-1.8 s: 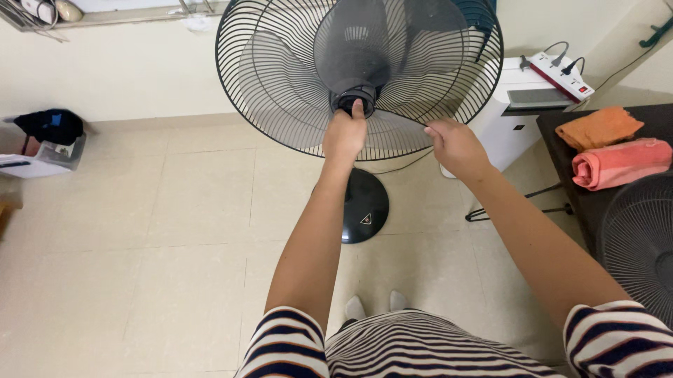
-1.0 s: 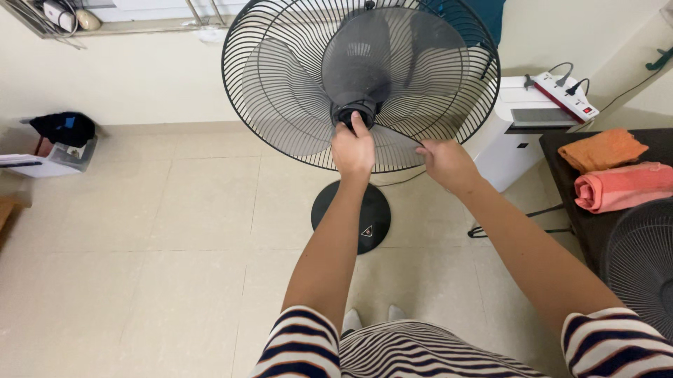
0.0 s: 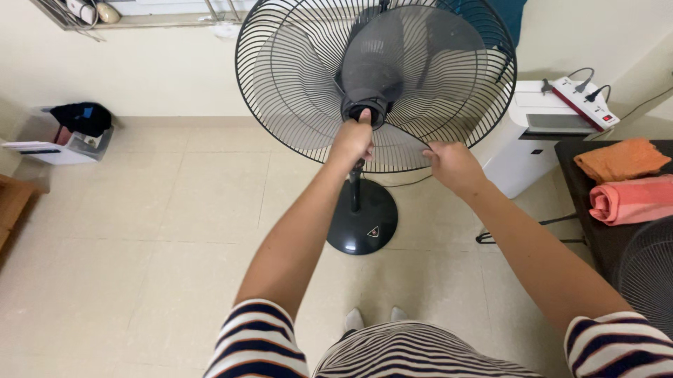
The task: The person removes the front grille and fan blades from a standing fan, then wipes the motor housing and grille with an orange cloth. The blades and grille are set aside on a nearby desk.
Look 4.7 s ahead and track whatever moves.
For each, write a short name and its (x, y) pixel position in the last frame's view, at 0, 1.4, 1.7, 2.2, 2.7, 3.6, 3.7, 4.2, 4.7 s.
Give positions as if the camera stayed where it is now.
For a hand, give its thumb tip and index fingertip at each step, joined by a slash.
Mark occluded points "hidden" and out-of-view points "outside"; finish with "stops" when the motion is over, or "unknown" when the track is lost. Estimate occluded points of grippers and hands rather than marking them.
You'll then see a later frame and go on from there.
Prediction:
round black blade cap nut: (364, 114) (356, 115) (354, 116) (351, 116) (350, 116) (351, 122) stops
left hand: (366, 108)/(368, 137) (359, 113)/(349, 128) (357, 114)/(347, 128) (353, 112)/(343, 127) (354, 113)/(346, 128) (346, 116)/(362, 135) (344, 115)/(363, 132) (353, 115)/(359, 134) (357, 117)/(351, 135)
right hand: (431, 152)/(433, 156) (425, 65)/(434, 40) (399, 76)/(422, 56) (402, 82)/(405, 76) (402, 86)/(410, 83) (413, 87)/(419, 86) (414, 87)/(420, 84) (412, 85)/(419, 83) (410, 91)/(424, 88)

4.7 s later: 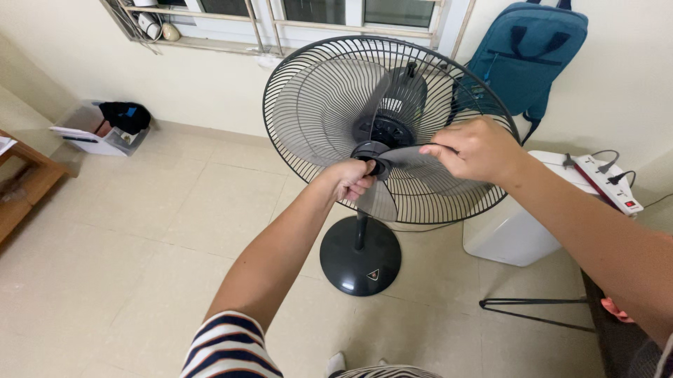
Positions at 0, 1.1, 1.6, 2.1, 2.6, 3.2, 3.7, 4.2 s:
left hand: (376, 163)/(366, 179) (380, 169)/(384, 179) (367, 168)/(385, 177) (361, 169)/(376, 177) (365, 171)/(369, 175) (361, 169)/(370, 176) (361, 168)/(370, 176) (375, 169)/(364, 171)

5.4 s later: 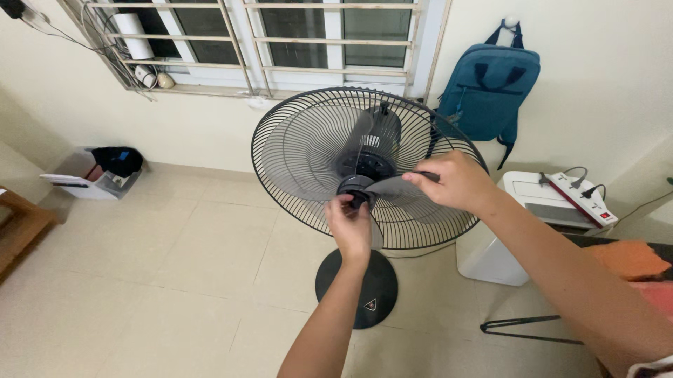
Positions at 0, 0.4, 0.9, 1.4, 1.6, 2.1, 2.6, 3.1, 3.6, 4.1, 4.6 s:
round black blade cap nut: (356, 200) (355, 198) (355, 199) (355, 199) (355, 200) (355, 197) (356, 200) (355, 201) (355, 200) (355, 202) (348, 215)
left hand: (364, 205)/(351, 200) (362, 208)/(342, 206) (362, 201)/(347, 203) (348, 200)/(342, 208) (344, 199)/(346, 207) (364, 201)/(344, 204) (346, 198)/(353, 209) (363, 201)/(347, 207) (357, 203)/(343, 207) (363, 207)/(342, 201) (360, 215)/(342, 206)

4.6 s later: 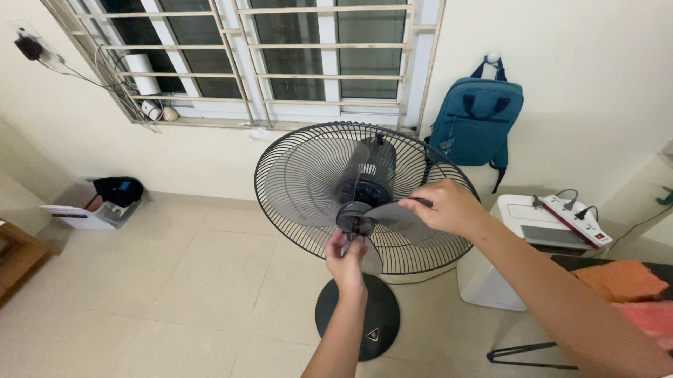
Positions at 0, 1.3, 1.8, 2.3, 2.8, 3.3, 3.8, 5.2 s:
translucent grey three-blade fan propeller: (356, 214) (356, 213) (356, 213) (357, 212) (357, 213) (359, 214) (358, 220) (346, 244)
left hand: (359, 239)/(342, 230) (369, 225)/(334, 222) (382, 226)/(330, 210) (378, 222)/(338, 210) (380, 223)/(336, 212) (376, 226)/(341, 212) (377, 231)/(339, 219) (368, 247)/(328, 245)
right hand: (403, 207)/(409, 204) (406, 205)/(416, 203) (412, 199)/(415, 195) (406, 161)/(406, 152) (405, 140)/(397, 124) (413, 149)/(401, 129) (422, 150)/(406, 130) (426, 180)/(416, 172)

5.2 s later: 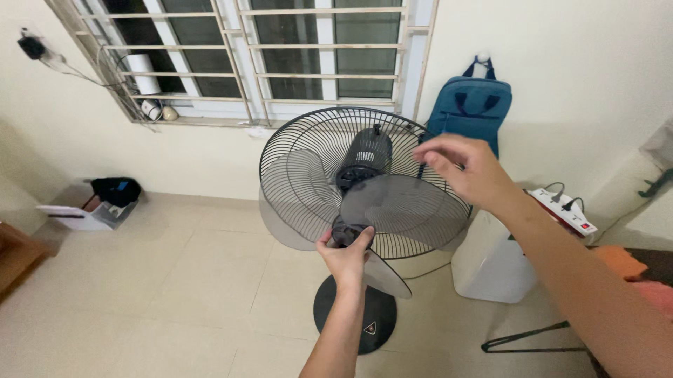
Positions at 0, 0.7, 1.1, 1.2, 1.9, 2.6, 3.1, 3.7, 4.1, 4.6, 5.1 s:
translucent grey three-blade fan propeller: (350, 228) (369, 262) (440, 293) (460, 301) (660, 335) outside outside outside outside outside outside
round black blade cap nut: hidden hidden hidden hidden (529, 278) outside outside outside outside outside outside
left hand: (371, 229)/(333, 230) (389, 282)/(358, 250) (451, 328)/(434, 268) (471, 334)/(451, 273) (516, 238)/(525, 248) outside outside outside outside outside outside
right hand: (427, 159)/(418, 153) (446, 289)/(442, 279) (538, 375)/(523, 361) outside outside outside outside outside outside outside outside

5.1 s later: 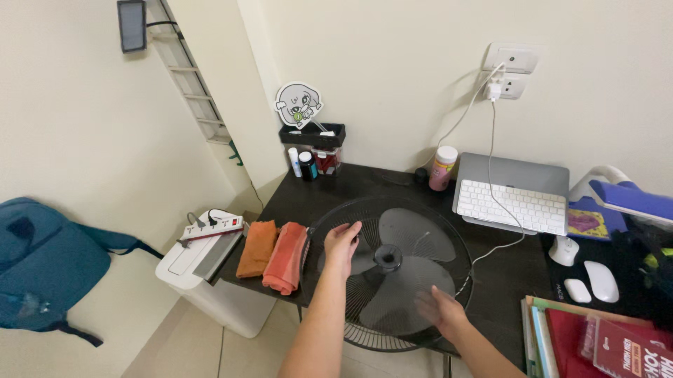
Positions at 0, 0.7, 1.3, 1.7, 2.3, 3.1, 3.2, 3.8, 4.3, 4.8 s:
round black blade cap nut: (351, 239) hidden hidden (342, 213) (342, 256) (329, 252) stops
left hand: (358, 225)/(349, 224) (357, 225)/(345, 226) (356, 232)/(344, 219) (354, 226)/(344, 214) (345, 273)/(343, 259) (311, 229)/(305, 225) (304, 231)/(294, 228) (301, 265)/(281, 259) (270, 258)/(254, 257) (269, 266)/(244, 267)
right hand: (434, 287)/(430, 290) (425, 254)/(442, 248) (416, 223)/(433, 224) (431, 234)/(445, 240) (418, 227)/(432, 234) (397, 218)/(410, 225) (395, 218)/(408, 224) (384, 219)/(395, 225) (380, 219)/(389, 224) (369, 215)/(378, 221)

